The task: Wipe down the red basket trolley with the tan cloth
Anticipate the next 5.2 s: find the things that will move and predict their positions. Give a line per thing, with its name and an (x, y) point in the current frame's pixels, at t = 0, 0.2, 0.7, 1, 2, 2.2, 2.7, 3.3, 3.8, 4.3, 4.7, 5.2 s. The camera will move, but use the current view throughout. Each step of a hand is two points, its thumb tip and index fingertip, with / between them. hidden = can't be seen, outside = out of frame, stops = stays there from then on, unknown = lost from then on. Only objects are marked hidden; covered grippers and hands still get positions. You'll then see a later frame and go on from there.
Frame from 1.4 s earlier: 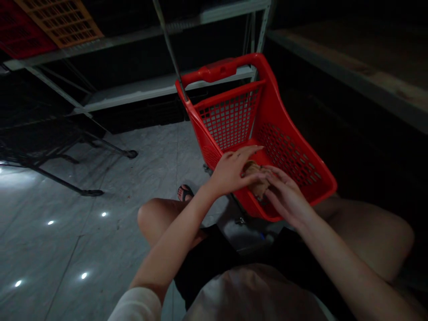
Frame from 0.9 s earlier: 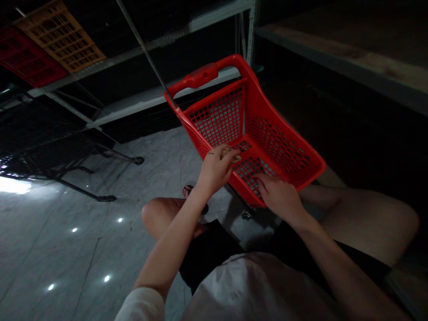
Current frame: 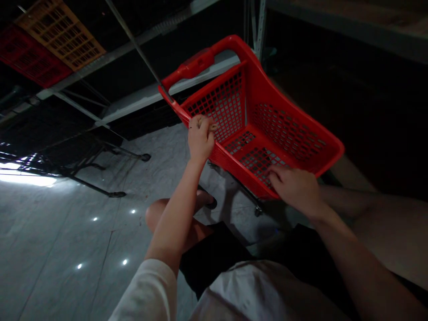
red basket trolley: (251, 125) (243, 117) (236, 117) (233, 115) (232, 118) (228, 116) (230, 122) (222, 121) (212, 118) (204, 119) (200, 119) (197, 120)
tan cloth: (209, 125) (239, 144) (207, 131) (184, 118) (185, 126) (231, 145) (192, 144) (238, 162) (175, 131) (204, 157) (175, 129) (196, 152)
left hand: (206, 130)/(213, 124) (239, 151)/(247, 144) (205, 135)/(211, 129) (184, 124)/(186, 116) (188, 129)/(179, 116) (237, 152)/(226, 138) (187, 145)/(181, 138) (244, 170)/(240, 157) (180, 134)/(167, 125) (207, 158)/(201, 152) (183, 136)/(175, 125) (203, 156)/(196, 148)
right hand: (272, 172)/(268, 173) (276, 157)/(273, 158) (280, 137)/(278, 139) (277, 130)/(274, 132) (270, 136)/(268, 139) (268, 138)/(266, 142) (270, 144)/(266, 149) (257, 149)/(256, 150) (210, 141)/(203, 134) (206, 139)/(201, 133) (204, 140)/(201, 133) (202, 140)/(200, 131)

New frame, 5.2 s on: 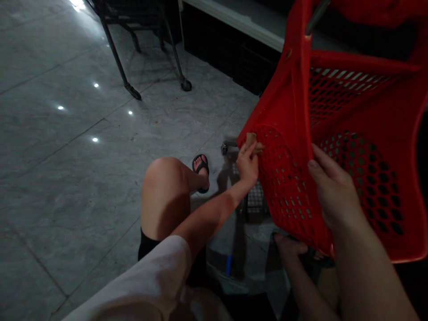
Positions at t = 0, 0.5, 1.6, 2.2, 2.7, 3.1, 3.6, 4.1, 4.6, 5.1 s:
red basket trolley: (338, 134) (339, 140) (342, 152) (325, 149) (325, 145) (335, 147) (408, 164) (366, 153) (340, 143) (321, 135)
tan cloth: (252, 144) (281, 169) (256, 135) (261, 177) (237, 143) (274, 210) (376, 252) (384, 253) (392, 243) (370, 197)
left hand: (253, 156)/(258, 142) (285, 181)/(285, 162) (252, 143)/(255, 126) (267, 189)/(266, 178) (241, 149)/(241, 139) (284, 239)/(293, 225) (347, 283)/(423, 299) (343, 233)/(299, 208) (327, 207)/(291, 192) (308, 197)/(275, 189)
right hand: (303, 160)/(306, 143) (306, 163)/(309, 144) (313, 177)/(311, 158) (314, 177)/(314, 157) (307, 169)/(299, 149) (306, 158)/(297, 148) (383, 287)/(419, 265) (380, 266)/(403, 259) (388, 248)/(401, 237) (374, 204)/(393, 196)

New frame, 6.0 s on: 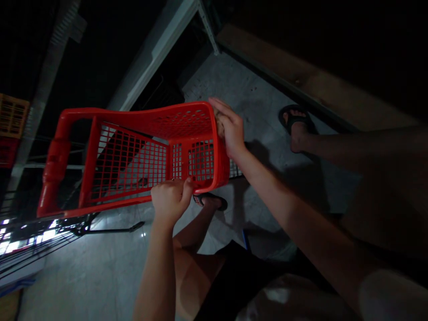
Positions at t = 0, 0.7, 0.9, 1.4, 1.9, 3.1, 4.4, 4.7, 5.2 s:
red basket trolley: (147, 159) (138, 160) (126, 167) (136, 163) (135, 160) (113, 184) outside (35, 296) (132, 212)
tan cloth: (220, 126) (234, 151) (226, 140) (228, 139) (218, 141) (225, 108) (110, 312) (18, 307) (131, 229)
left hand: (188, 179)/(185, 195) (197, 149)/(195, 166) (181, 163)/(187, 159) (175, 162)/(171, 167) (180, 151)/(175, 158) (162, 201)/(173, 176) (160, 293)/(90, 289) (59, 298)/outside (118, 235)/(118, 223)
right hand: (215, 109)/(210, 101) (225, 147)/(225, 139) (223, 138)/(228, 123) (223, 139)/(224, 130) (215, 144)/(217, 137) (228, 113)/(235, 96) unknown

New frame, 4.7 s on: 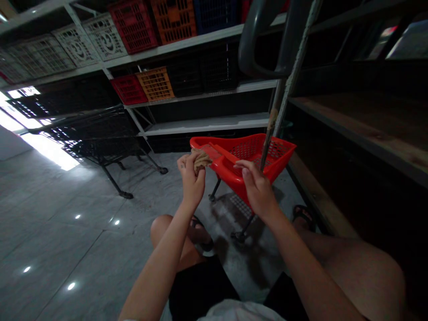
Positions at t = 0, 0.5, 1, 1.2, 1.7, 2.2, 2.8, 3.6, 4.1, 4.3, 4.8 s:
red basket trolley: (244, 160) (258, 165) (268, 164) (268, 167) (258, 167) (259, 171) (262, 170) (257, 162) (259, 168) (259, 165) (263, 163)
tan cloth: (200, 160) (252, 169) (285, 177) (301, 181) (254, 164) (222, 152) (256, 173) (232, 157) (257, 163) (233, 155) (256, 173)
left hand: (203, 169)/(204, 156) (245, 168)/(248, 165) (308, 179)/(303, 174) (299, 177)/(300, 170) (278, 177)/(293, 166) (210, 165)/(216, 157) (250, 172)/(257, 171) (218, 158)/(223, 161) (257, 169)/(251, 170) (228, 160)/(229, 166) (248, 178)/(250, 171)
right hand: (243, 169)/(235, 167) (304, 176)/(289, 180) (330, 176)/(314, 184) (334, 177)/(313, 184) (309, 176)/(298, 181) (314, 177)/(300, 182) (313, 192)/(311, 186) (262, 175)/(264, 183) (283, 177)/(287, 186) (301, 169)/(299, 177) (269, 164)/(267, 169)

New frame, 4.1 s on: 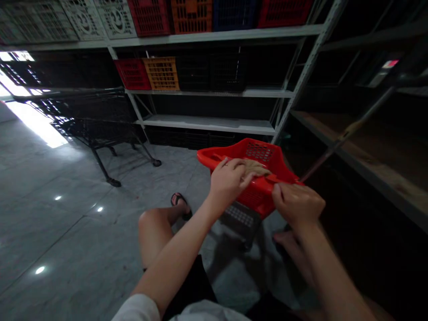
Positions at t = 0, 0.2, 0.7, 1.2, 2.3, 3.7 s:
red basket trolley: (254, 174) (254, 170) (259, 169) (248, 173) (250, 180) (247, 185)
tan cloth: (253, 168) (230, 156) (250, 178) (249, 185) (288, 157) (261, 191)
left hand: (252, 174)/(245, 174) (224, 161)/(224, 167) (241, 182)/(245, 175) (235, 180)/(241, 186) (286, 151)/(288, 152) (260, 202)/(263, 196)
right hand: (276, 185)/(278, 195) (295, 180)/(291, 188) (265, 170)/(262, 176) (282, 168)/(272, 177) (303, 165)/(297, 163) (304, 177)/(295, 181)

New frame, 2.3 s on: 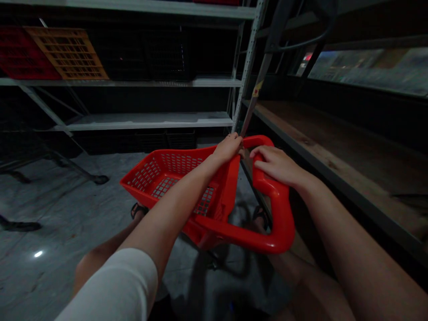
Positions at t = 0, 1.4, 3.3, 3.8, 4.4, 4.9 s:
red basket trolley: (204, 192) (194, 208) hidden hidden (200, 171) (198, 176)
tan cloth: (243, 152) (214, 208) (184, 202) (169, 187) (184, 199) (183, 186)
left hand: (239, 147)/(242, 147) (214, 224)/(218, 212) (185, 217)/(189, 205) (173, 194)/(171, 182) (186, 201)/(187, 192) (188, 193)/(188, 182)
right hand: (255, 163)/(250, 161) (256, 187)/(248, 191) unknown

